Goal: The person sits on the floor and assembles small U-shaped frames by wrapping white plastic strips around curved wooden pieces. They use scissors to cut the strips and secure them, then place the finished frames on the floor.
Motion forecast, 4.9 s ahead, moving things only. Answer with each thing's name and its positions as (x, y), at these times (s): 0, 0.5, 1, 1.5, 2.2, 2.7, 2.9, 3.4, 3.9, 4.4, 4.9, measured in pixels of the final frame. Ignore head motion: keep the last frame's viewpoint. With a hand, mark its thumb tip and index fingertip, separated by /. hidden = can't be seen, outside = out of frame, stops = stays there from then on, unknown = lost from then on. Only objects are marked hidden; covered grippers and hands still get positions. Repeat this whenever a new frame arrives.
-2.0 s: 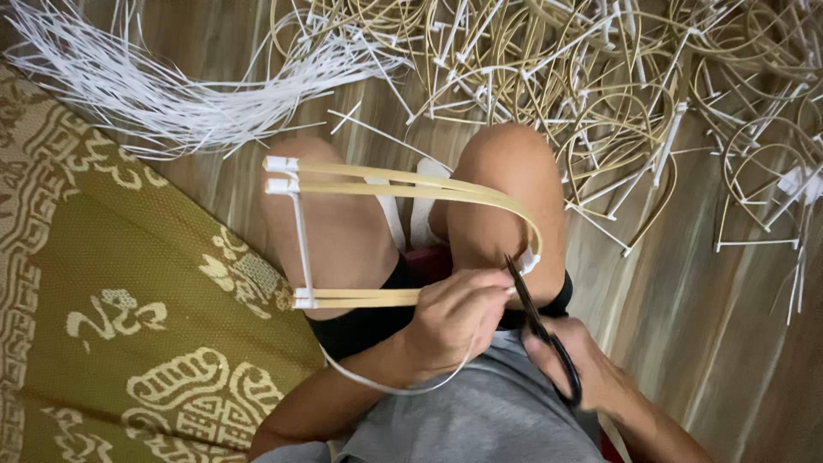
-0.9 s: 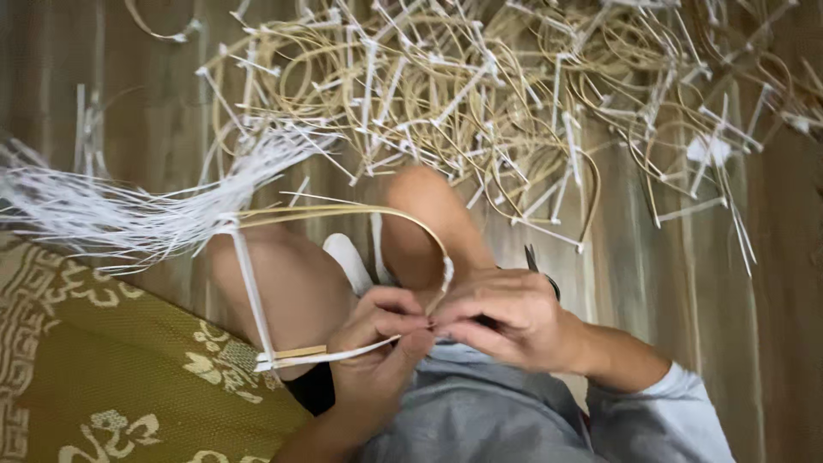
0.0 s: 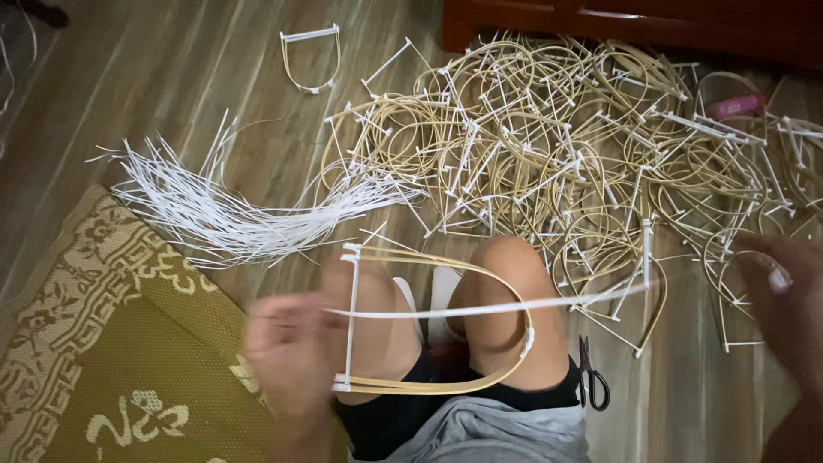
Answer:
U-shaped wooden frame with white bindings: (431, 319) (428, 323) (446, 297) (459, 316) (470, 318) (463, 256) (451, 236) (445, 217) (440, 213) (444, 222) (458, 234)
white plastic strip: (486, 309) (523, 356) (472, 369) (453, 359) (488, 360) (461, 290) (446, 267) (440, 247) (434, 242) (435, 259) (413, 236)
left hand: (330, 303)/(326, 301) (497, 399)/(493, 361) (411, 360)/(421, 363) (444, 364)/(449, 376) (482, 356)/(480, 369) (429, 289)/(440, 308) (422, 269)/(431, 285) (415, 247)/(422, 271) (411, 245)/(418, 270) (416, 255)/(427, 273) (418, 246)/(429, 263)
right hand: (735, 263)/(736, 246) (538, 371)/(523, 354) (505, 373)/(494, 373) (473, 360)/(481, 372) (506, 368)/(518, 367) (486, 286)/(483, 277) (473, 263)/(470, 256) (465, 244)/(464, 239) (457, 242)/(460, 237) (458, 238)/(458, 243) (405, 226)/(411, 217)

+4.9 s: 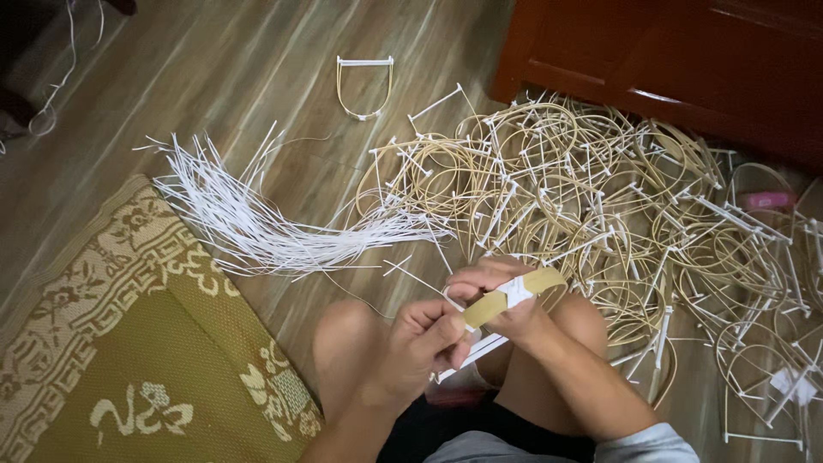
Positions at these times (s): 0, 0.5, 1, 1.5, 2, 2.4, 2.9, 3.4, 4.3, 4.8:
U-shaped wooden frame with white bindings: (499, 313) (472, 256) (510, 259) (483, 258) (433, 231) (473, 268) (521, 309) (466, 264) (420, 234) (520, 311)
white plastic strip: (455, 306) (435, 276) (418, 285) (431, 354) (509, 306) (470, 317) (465, 305) (448, 314) (470, 266) (488, 322)
left hand: (459, 318)/(467, 335) (442, 285)/(453, 303) (468, 307)/(482, 294) (459, 295)/(460, 309) (416, 274)/(416, 285) (442, 314)/(448, 329) (475, 334)/(487, 340) (475, 306)/(483, 299) (409, 266)/(412, 283) (486, 342)/(486, 357)
right hand: (449, 294)/(455, 286) (476, 307)/(471, 282) (464, 323)/(464, 313) (495, 316)/(494, 309) (622, 317)/(618, 288) (497, 322)/(489, 319) (465, 282)/(458, 263) (503, 347)/(491, 326) (591, 282)/(584, 267) (478, 288)/(471, 279)

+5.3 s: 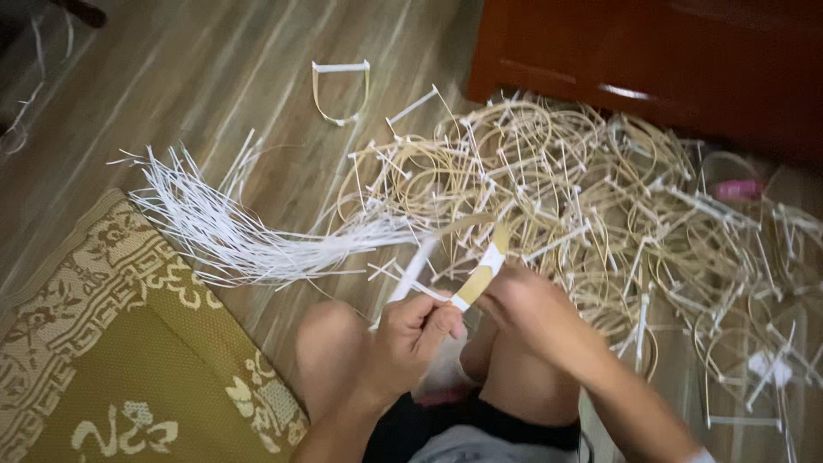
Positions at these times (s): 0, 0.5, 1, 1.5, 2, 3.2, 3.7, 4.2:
U-shaped wooden frame with white bindings: (460, 264) (459, 252) (427, 253) (479, 285) (526, 311) (449, 255) (402, 334) (317, 380)
white plastic strip: (435, 293) (461, 341) (498, 313) (466, 331) (457, 303) (436, 301) (439, 306) (442, 311)
left hand: (452, 310)/(459, 312) (438, 283)/(446, 294) (407, 278)/(411, 283) (470, 348)/(469, 347) (488, 338)/(497, 350) (438, 310)/(426, 294) (332, 258)/(340, 257) (384, 311)/(386, 295)
right hand: (468, 293)/(461, 274) (481, 319)/(481, 309) (714, 254)/(696, 248) (483, 299)/(479, 312) (451, 278)/(440, 264) (469, 297)/(462, 289) outside/(659, 437) outside

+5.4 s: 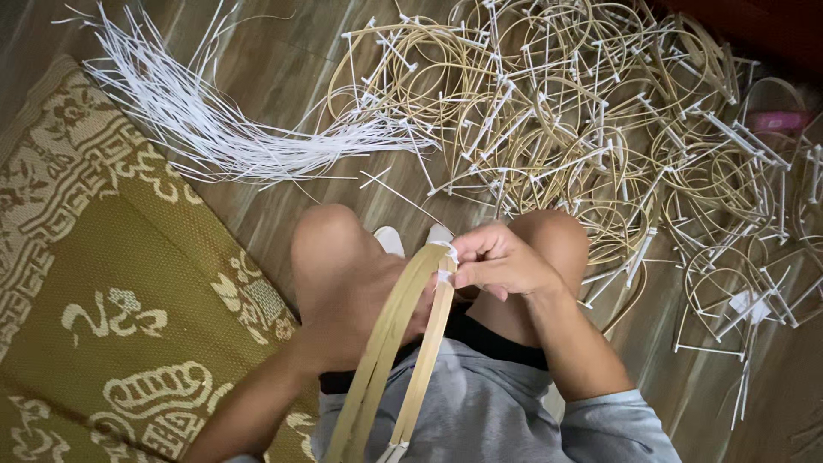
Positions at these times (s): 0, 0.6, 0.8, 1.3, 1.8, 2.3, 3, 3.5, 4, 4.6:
U-shaped wooden frame with white bindings: (396, 347) (385, 354) (385, 356) (376, 356) (384, 354) (375, 356) (369, 354) (363, 352) (362, 358) (391, 356)
white plastic strip: (445, 275) (519, 357) (514, 363) (392, 395) (274, 363) (443, 287) (453, 275) (451, 278) (449, 269) (338, 257)
left hand: (420, 315)/(416, 307) (447, 304)/(444, 289) (415, 306)/(415, 295) (422, 310)/(422, 304) (130, 405)/(169, 401) (431, 318)/(435, 296) (449, 291)/(449, 278) (449, 292)/(448, 279) (446, 285)/(444, 280) (221, 175)/(193, 163)

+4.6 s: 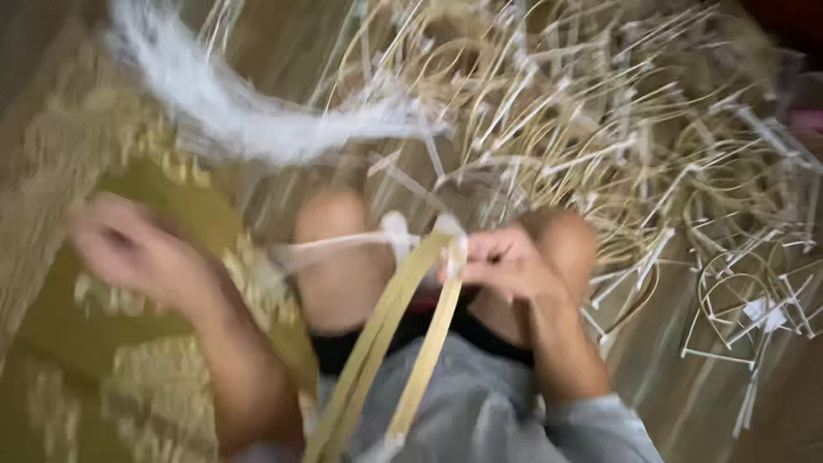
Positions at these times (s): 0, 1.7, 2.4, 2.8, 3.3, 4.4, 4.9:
U-shaped wooden frame with white bindings: (390, 345) (373, 153) (404, 148) (396, 157) (387, 152) (379, 154) (392, 185)
black scissors: hidden (554, 341) (555, 337) (559, 360) (530, 321) (693, 245) hidden
white plastic strip: (341, 242) hidden (420, 177) (424, 193) (432, 220) (442, 229) (461, 202)
left hand: (213, 156)/(185, 141) (278, 181)/(278, 170) (356, 181)/(365, 176) (377, 188)/(370, 179) (403, 204)/(382, 180) (400, 204)/(385, 185) (404, 191)/(407, 191)
right hand: (457, 271)/(443, 263) (536, 319)/(547, 322) (537, 316)/(579, 331) (548, 336)/(542, 351) (485, 319)/(503, 313) (636, 250)/(630, 250) (545, 285)/(547, 296)

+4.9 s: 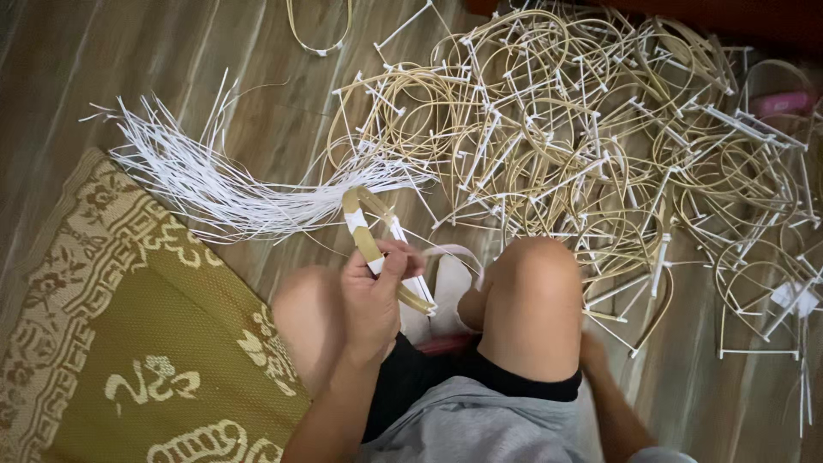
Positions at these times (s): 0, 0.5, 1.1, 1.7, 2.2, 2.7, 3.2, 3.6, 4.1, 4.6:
U-shaped wooden frame with white bindings: (386, 247) (428, 257) (443, 300) (450, 320) (452, 298) (456, 276) (433, 261) (469, 341) (457, 334) (463, 320)
white plastic strip: (453, 251) (490, 354) (499, 369) (507, 384) (536, 296) (453, 337) (506, 297) (452, 382) (476, 387) (473, 372)
left hand: (398, 251)/(402, 250) (428, 262)/(434, 269) (450, 244)/(467, 228) (461, 272)/(474, 235) (424, 335)/(432, 341) (436, 323)/(447, 324) (408, 306)/(417, 322) (441, 380)/(450, 393) (442, 387)/(443, 393) (454, 362)/(453, 373)
right hand: (559, 311)/(563, 321) (477, 299)/(448, 290) (469, 310)/(454, 302) (482, 353)/(470, 352) (537, 325)/(525, 328) (471, 352)/(484, 377) (594, 341)/(603, 329) (469, 395)/(467, 400) (500, 397)/(504, 413) (498, 383)/(504, 398)

